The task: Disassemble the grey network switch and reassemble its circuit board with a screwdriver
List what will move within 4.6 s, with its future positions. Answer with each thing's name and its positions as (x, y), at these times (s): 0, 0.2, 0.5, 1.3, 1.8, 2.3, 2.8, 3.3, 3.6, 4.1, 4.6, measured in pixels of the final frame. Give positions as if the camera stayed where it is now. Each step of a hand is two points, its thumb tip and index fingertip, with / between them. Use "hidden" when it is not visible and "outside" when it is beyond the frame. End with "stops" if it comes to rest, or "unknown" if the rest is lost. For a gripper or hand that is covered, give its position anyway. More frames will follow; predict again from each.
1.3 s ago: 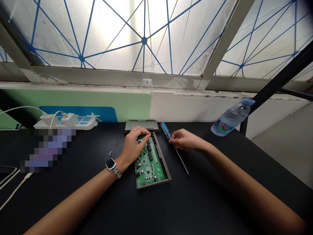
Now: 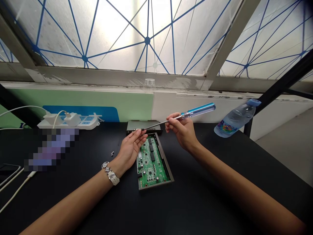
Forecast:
blue-handled screwdriver: (183, 116) (180, 111) (181, 105) (165, 111) (161, 111) (160, 111) (162, 109) (160, 109) (159, 110) (162, 109) (162, 110)
left hand: (140, 131)/(142, 130) (141, 130)/(142, 131) (144, 131)/(145, 131) (147, 139)/(153, 139) (148, 140)/(152, 140) (158, 136)/(154, 136) (157, 134)/(157, 135) (157, 133)/(159, 132) (157, 133)/(158, 131) (157, 134)/(157, 134) (156, 133)/(160, 132)
right hand: (169, 120)/(168, 120) (163, 118)/(160, 119) (165, 115)/(164, 121) (157, 122)/(158, 128) (155, 124)/(157, 130) (153, 125)/(158, 131) (153, 123)/(161, 130) (156, 123)/(151, 121) (155, 123)/(154, 123) (153, 124)/(161, 126) (157, 122)/(154, 120)

